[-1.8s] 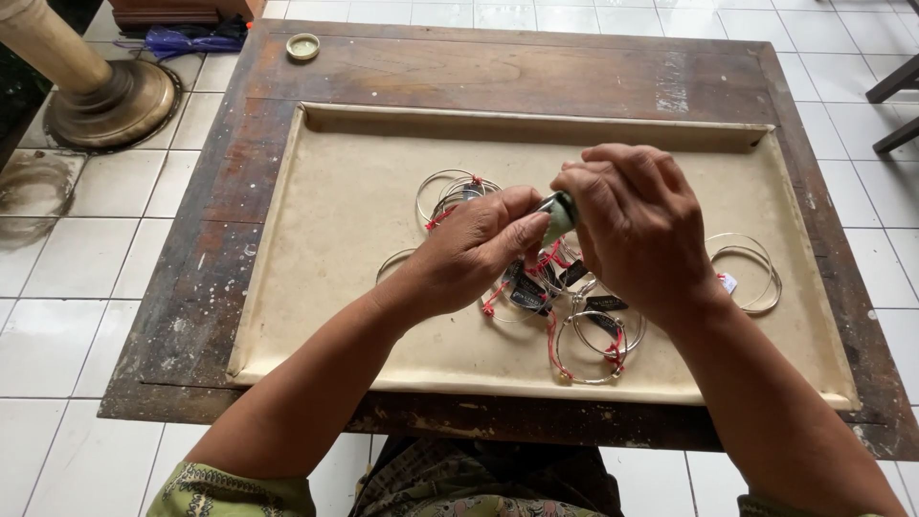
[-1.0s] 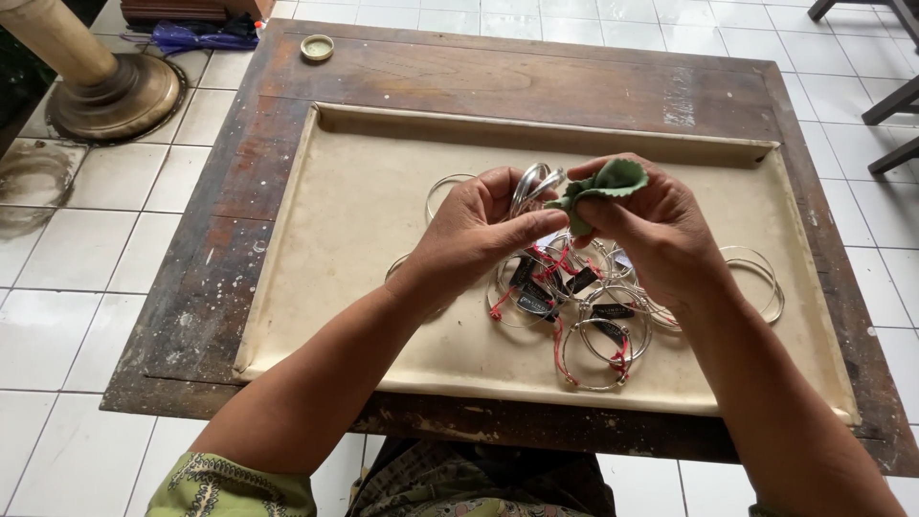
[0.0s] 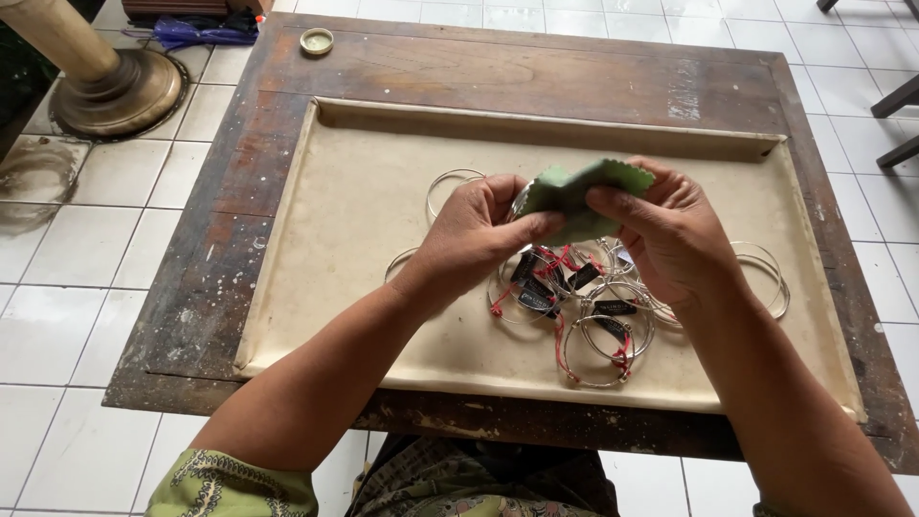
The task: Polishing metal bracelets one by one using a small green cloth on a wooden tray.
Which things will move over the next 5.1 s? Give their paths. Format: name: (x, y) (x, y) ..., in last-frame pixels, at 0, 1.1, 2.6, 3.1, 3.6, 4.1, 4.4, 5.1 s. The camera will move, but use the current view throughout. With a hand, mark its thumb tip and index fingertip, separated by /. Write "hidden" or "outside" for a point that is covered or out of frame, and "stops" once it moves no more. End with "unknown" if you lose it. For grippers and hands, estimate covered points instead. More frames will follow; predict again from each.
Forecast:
small green polishing cloth: (579, 198) (562, 209) (568, 207) (594, 175) (590, 186) (568, 214) (581, 194) (584, 179)
silver multi-ring bracelet: (523, 203) (546, 247) (567, 247) (588, 193) (582, 219) (541, 175) (548, 174) (584, 217)
left hand: (567, 219)/(559, 210) (546, 210)/(566, 228) (576, 234)/(579, 261) (570, 218)/(590, 232) (576, 239)/(590, 254) (485, 156)/(506, 177) (504, 158)/(526, 181) (578, 246)/(575, 268)
right hand: (590, 192)/(594, 179) (579, 211)/(564, 198) (549, 232)/(572, 193) (589, 177)/(565, 204) (594, 198)/(579, 173) (565, 216)/(538, 223) (586, 201)/(561, 214) (591, 185)/(575, 186)

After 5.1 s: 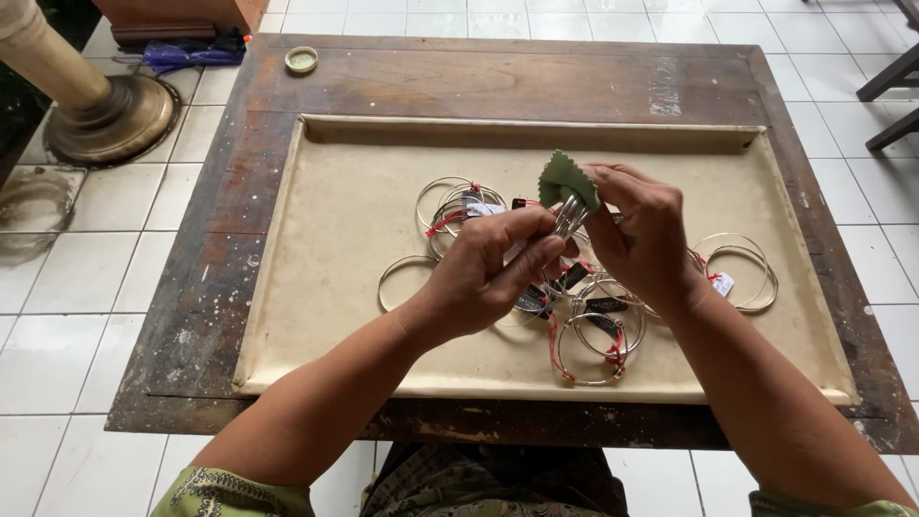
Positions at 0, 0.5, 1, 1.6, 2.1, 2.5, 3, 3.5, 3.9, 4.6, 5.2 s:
small green polishing cloth: (567, 181) (569, 197) (580, 169) (576, 193) (578, 183) (570, 203) (584, 178) (587, 184) (574, 183) (566, 194) (583, 183)
silver multi-ring bracelet: (569, 218) (560, 223) (577, 214) (559, 214) (583, 217) (569, 235) (578, 214) (579, 220) (568, 215) (564, 222) (590, 223)
left hand: (563, 246)/(563, 268) (566, 237)/(568, 255) (571, 246)/(578, 249) (559, 231)/(559, 222) (569, 267)/(566, 269) (560, 242)/(568, 248) (562, 250)/(571, 252) (569, 256)/(577, 252) (566, 249)/(570, 247) (565, 244)/(564, 258) (579, 268)/(577, 272)
right hand: (574, 186)/(559, 188) (574, 193)/(547, 174) (568, 178)/(571, 212) (581, 200)/(564, 138) (582, 188)/(546, 188) (598, 197)/(556, 183) (594, 184)/(563, 178) (597, 186)/(560, 180) (587, 189)/(567, 173) (581, 200)/(557, 181) (588, 186)/(551, 183)

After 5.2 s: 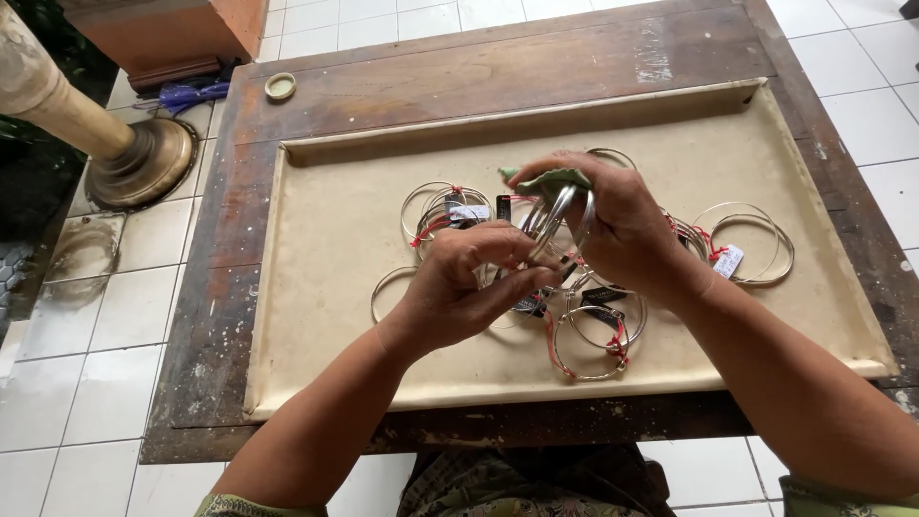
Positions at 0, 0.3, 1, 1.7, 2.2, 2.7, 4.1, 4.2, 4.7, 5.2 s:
small green polishing cloth: (549, 181) (527, 210) (540, 199) (541, 167) (551, 187) (551, 192) (528, 224) (524, 232) (551, 186) (561, 174)
silver multi-ring bracelet: (559, 223) (542, 253) (544, 240) (555, 210) (535, 225) (500, 190) (494, 213) (487, 216) (506, 202) (542, 215)
left hand: (550, 272)/(549, 277) (537, 256)/(547, 260) (554, 275)/(555, 272) (545, 262)/(548, 267) (541, 256)/(546, 258) (457, 175)/(479, 167) (491, 195)/(505, 166) (480, 192)/(498, 165) (465, 177)/(493, 187) (531, 234)/(549, 226)
right hand: (553, 184)/(517, 184) (527, 200)/(525, 175) (544, 202)/(526, 179) (539, 182)/(511, 193) (561, 188)/(516, 167) (542, 205)/(522, 224) (515, 253)/(506, 253) (509, 261)/(499, 259) (536, 220)/(530, 208) (554, 181)/(577, 202)

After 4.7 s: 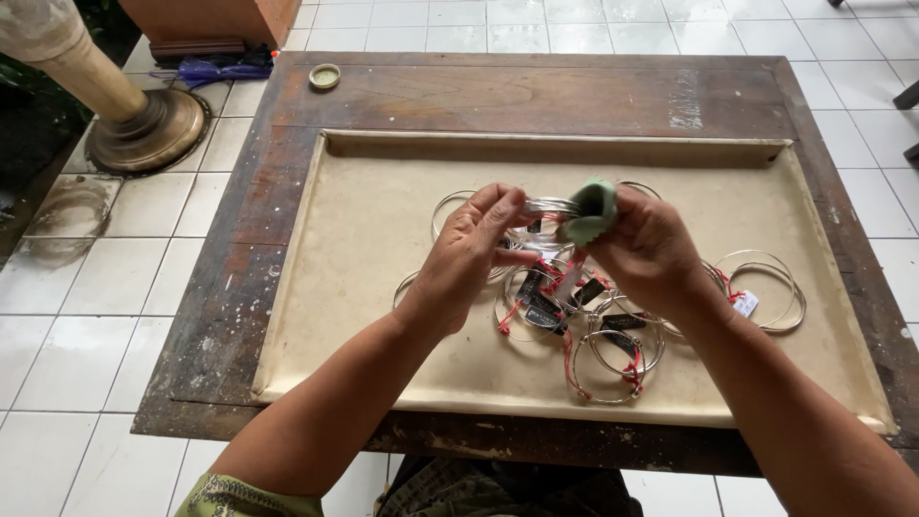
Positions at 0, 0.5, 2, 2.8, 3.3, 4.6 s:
small green polishing cloth: (590, 211) (604, 201) (610, 194) (615, 200) (612, 202) (597, 196)
silver multi-ring bracelet: (546, 220) (583, 237) (613, 224) (558, 219) (550, 204) (507, 210)
left hand: (515, 190)/(535, 204) (577, 253)/(590, 248) (582, 270)/(592, 260) (533, 208)/(543, 190) (528, 203)/(538, 184) (515, 190)/(516, 165)
right hand: (570, 241)/(567, 229) (596, 206)/(614, 230) (591, 213)/(563, 220) (611, 201)/(594, 216) (582, 242)/(571, 228) (595, 223)/(555, 196)

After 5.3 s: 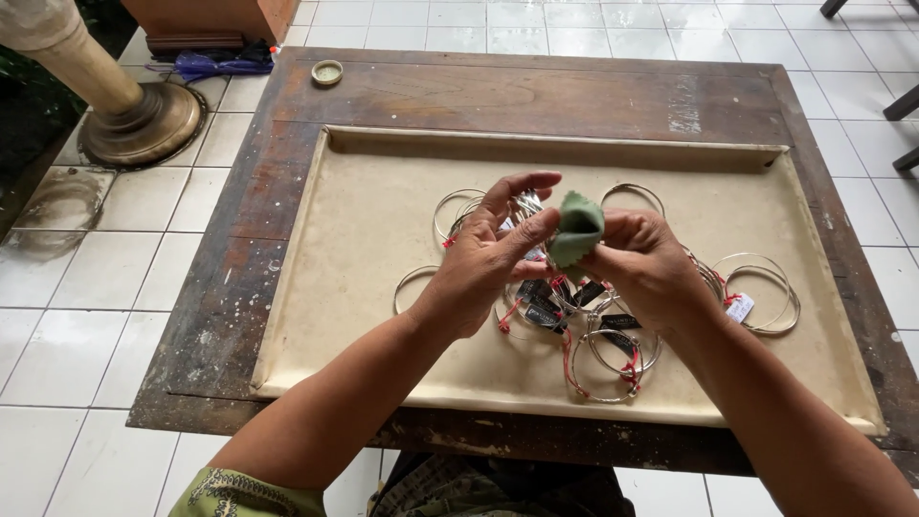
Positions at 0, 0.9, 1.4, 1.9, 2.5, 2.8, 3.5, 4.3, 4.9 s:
small green polishing cloth: (576, 231) (578, 231) (610, 207) (612, 199) (547, 233) (567, 225) (594, 192) (582, 217) (591, 195)
silver multi-ring bracelet: (528, 220) (527, 212) (537, 222) (537, 222) (530, 214) (548, 218) (583, 237) (582, 250) (594, 234)
left hand: (556, 211)/(554, 173) (553, 218)/(538, 157) (544, 220)/(538, 163) (530, 213)/(537, 161) (538, 208)/(534, 159) (553, 217)/(557, 178) (559, 230)/(561, 250) (573, 254)/(577, 255) (590, 262)/(586, 266)
right hand: (559, 253)/(552, 248) (572, 249)/(543, 255) (603, 210)/(579, 206) (610, 205)/(607, 193) (557, 250)/(552, 238) (562, 238)/(582, 227) (595, 206)/(620, 205) (585, 236)/(598, 245) (607, 206)/(595, 185)

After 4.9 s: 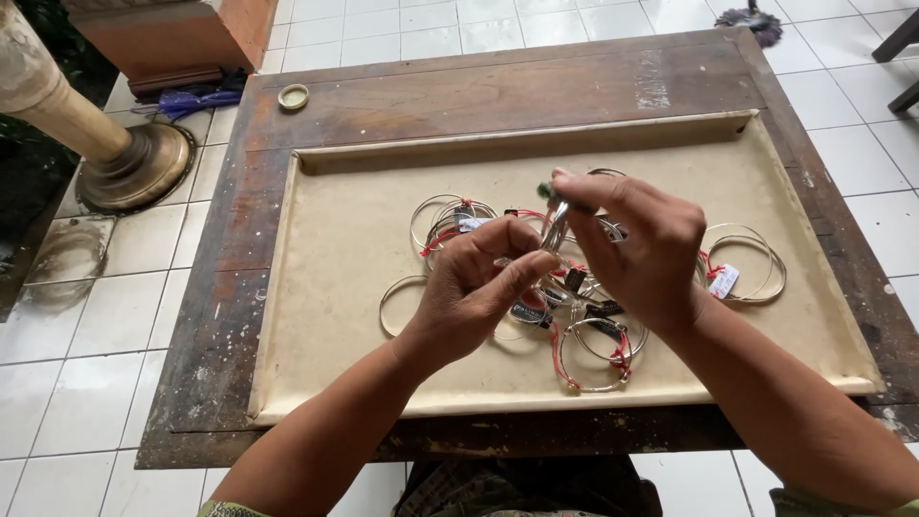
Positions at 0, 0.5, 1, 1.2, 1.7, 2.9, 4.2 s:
small green polishing cloth: (549, 191) (548, 189) (549, 181) (530, 202) (526, 203) (541, 188) (528, 203)
silver multi-ring bracelet: (556, 230) (562, 227) (554, 220) (535, 233) (551, 209) (545, 215) (532, 233)
left hand: (553, 258)/(552, 262) (566, 282)/(573, 282) (543, 246)/(559, 245) (528, 237)/(544, 239) (541, 255)/(555, 260) (530, 242)/(546, 250) (520, 229)/(535, 254)
right hand: (567, 199)/(549, 181) (553, 193)/(546, 181) (568, 189)/(549, 175) (560, 215)/(523, 202) (530, 215)/(523, 217) (548, 196)/(540, 182) (544, 213)/(525, 200)

